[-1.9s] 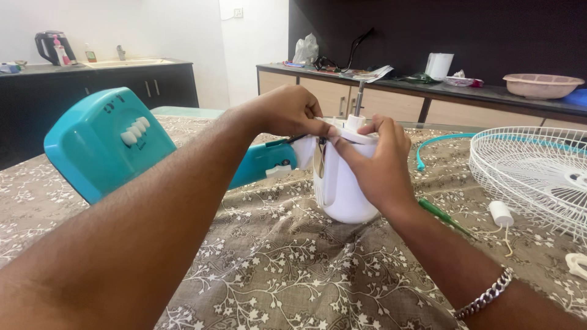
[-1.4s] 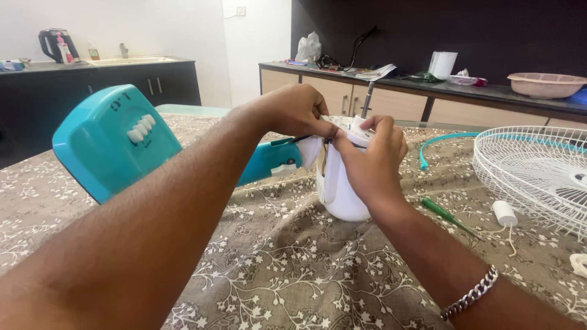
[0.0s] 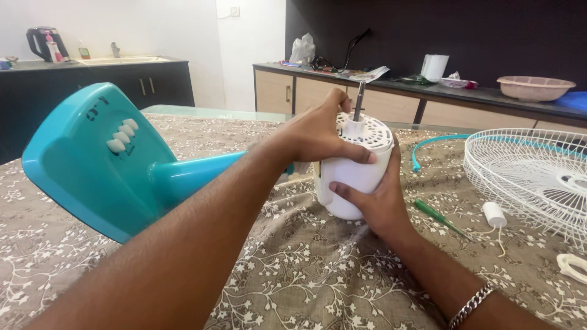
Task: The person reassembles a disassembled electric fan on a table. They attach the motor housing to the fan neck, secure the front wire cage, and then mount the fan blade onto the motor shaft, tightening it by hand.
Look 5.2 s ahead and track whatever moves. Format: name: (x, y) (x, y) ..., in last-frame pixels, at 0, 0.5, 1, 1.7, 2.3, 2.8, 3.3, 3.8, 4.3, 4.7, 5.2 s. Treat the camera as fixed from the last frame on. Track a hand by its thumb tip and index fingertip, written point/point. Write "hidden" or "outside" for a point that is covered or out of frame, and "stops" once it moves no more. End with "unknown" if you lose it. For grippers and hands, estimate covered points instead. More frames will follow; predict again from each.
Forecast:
left hand: (366, 160)/(347, 108) (366, 153)/(341, 107) (365, 163)/(342, 107) (353, 163)/(343, 120) (328, 168)/(330, 133) (330, 167)/(327, 135) (345, 159)/(339, 133) (349, 146)/(342, 136) (334, 148)/(332, 139) (338, 154)/(324, 125) (341, 164)/(319, 130)
right hand: (335, 184)/(381, 131) (329, 191)/(380, 135) (327, 187)/(366, 149) (332, 188)/(370, 150) (338, 191)/(368, 156) (345, 172)/(358, 147) (357, 159)/(366, 147) (363, 155)/(371, 146) (351, 154)/(363, 142) (346, 169)/(374, 142) (341, 193)/(391, 140)

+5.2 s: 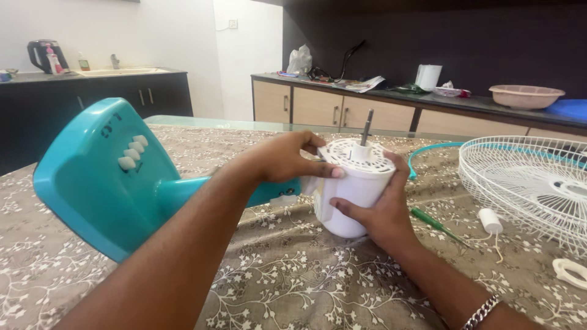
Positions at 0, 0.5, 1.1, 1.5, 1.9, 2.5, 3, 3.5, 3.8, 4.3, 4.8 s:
teal table fan body with white motor housing: (353, 190) (350, 175) (348, 200) (346, 196) (352, 194) (354, 194) (354, 196) (352, 198) (353, 197) (358, 191) (362, 189)
left hand: (338, 177)/(316, 143) (299, 192)/(277, 182) (306, 195)/(302, 152) (327, 183)/(319, 147) (322, 181)/(334, 151) (333, 174)/(315, 132) (358, 187)/(335, 135) (369, 183)/(349, 131) (365, 188)/(350, 131) (366, 210)/(341, 133) (351, 211)/(318, 156)
right hand: (338, 205)/(386, 152) (330, 193)/(378, 141) (329, 224)/(391, 155) (334, 219)/(363, 179) (342, 211)/(367, 181) (341, 210)/(368, 182) (338, 215)/(370, 183) (336, 222)/(368, 184) (335, 221)/(370, 182) (338, 222)/(379, 172) (343, 221)/(387, 167)

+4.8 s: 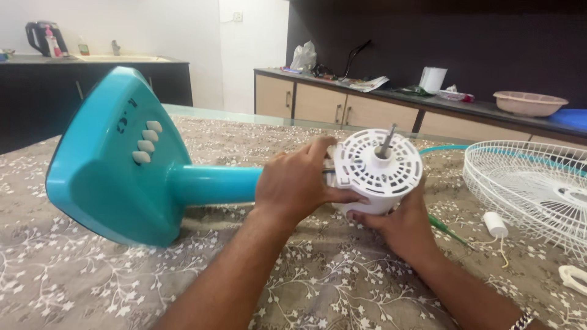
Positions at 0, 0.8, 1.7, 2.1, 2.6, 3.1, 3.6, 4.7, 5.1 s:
teal table fan body with white motor housing: (373, 183) (370, 186) (374, 180) (377, 181) (378, 180) (366, 179) (367, 175) (361, 176) (360, 176)
white wire fan cage: (539, 192) (539, 192) (539, 192) (539, 192) (575, 190) (506, 99) (412, 115) (370, 163) (375, 160)
left hand: (363, 204)/(330, 147) (356, 206)/(340, 133) (380, 203)/(336, 142) (384, 207)/(341, 144) (384, 207)/(342, 145) (349, 190)/(331, 137) (333, 142)/(335, 145) (312, 148)/(317, 143) (257, 44)/(269, 56)
right hand: (351, 215)/(400, 163) (351, 215)/(400, 170) (533, 252)/(552, 245) (583, 222)/outside outside outside (560, 264)/(554, 254) (375, 133)/(377, 126) (375, 130)/(370, 128)

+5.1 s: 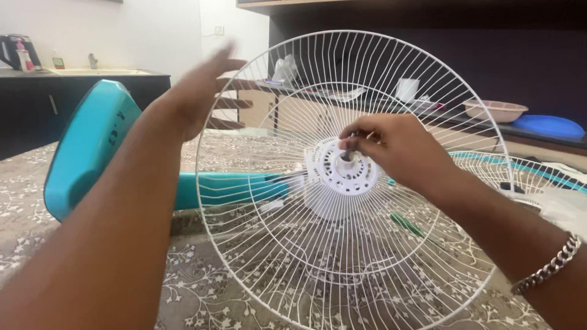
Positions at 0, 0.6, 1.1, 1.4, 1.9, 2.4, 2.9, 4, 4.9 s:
left hand: (235, 63)/(247, 74) (196, 184)/(208, 174) (205, 206)/(199, 198) (202, 213)/(200, 203) (221, 185)/(212, 167) (218, 182)/(198, 142) (285, 165)/(274, 149) (357, 175)/(351, 155) (359, 198)/(347, 151)
right hand: (348, 146)/(344, 144) (344, 144)/(344, 137) (343, 140)/(342, 136) (341, 143)/(340, 137) (341, 145)/(340, 139) (342, 145)/(343, 140) (343, 140)/(347, 119) (444, 118)/(444, 106) (535, 269)/(535, 254)

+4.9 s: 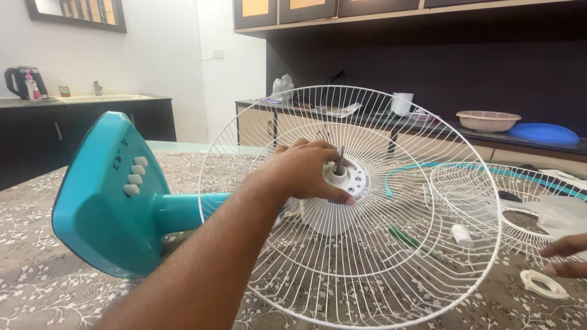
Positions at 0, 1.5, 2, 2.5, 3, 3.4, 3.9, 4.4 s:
white plastic locking ring: (543, 284) (528, 190) (338, 151) (337, 174) stops
left hand: (354, 210)/(341, 163) (347, 214)/(334, 154) (347, 215)/(334, 146) (348, 214)/(332, 151) (350, 213)/(328, 150) (349, 213)/(329, 150) (352, 213)/(330, 145) (353, 211)/(333, 150)
right hand: (538, 273)/(537, 257) (531, 193)/(517, 191) (339, 140)/(339, 138) (352, 169)/(345, 154) (346, 188)/(349, 168) (346, 188)/(345, 158) (337, 187)/(360, 167) (343, 185)/(356, 166)

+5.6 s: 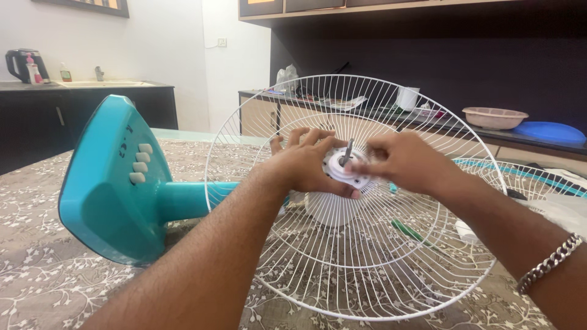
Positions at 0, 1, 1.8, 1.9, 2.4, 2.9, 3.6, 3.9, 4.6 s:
left hand: (357, 203)/(340, 141) (357, 201)/(331, 130) (356, 201)/(331, 127) (356, 201)/(331, 128) (358, 203)/(329, 128) (359, 200)/(331, 126) (357, 204)/(332, 137) stops
right hand: (351, 174)/(366, 166) (344, 172)/(365, 160) (352, 181)/(345, 157) (349, 180)/(345, 155) (336, 175)/(352, 153) (328, 171)/(371, 176) (326, 172)/(350, 153) (335, 175)/(356, 157) (327, 172)/(355, 158)

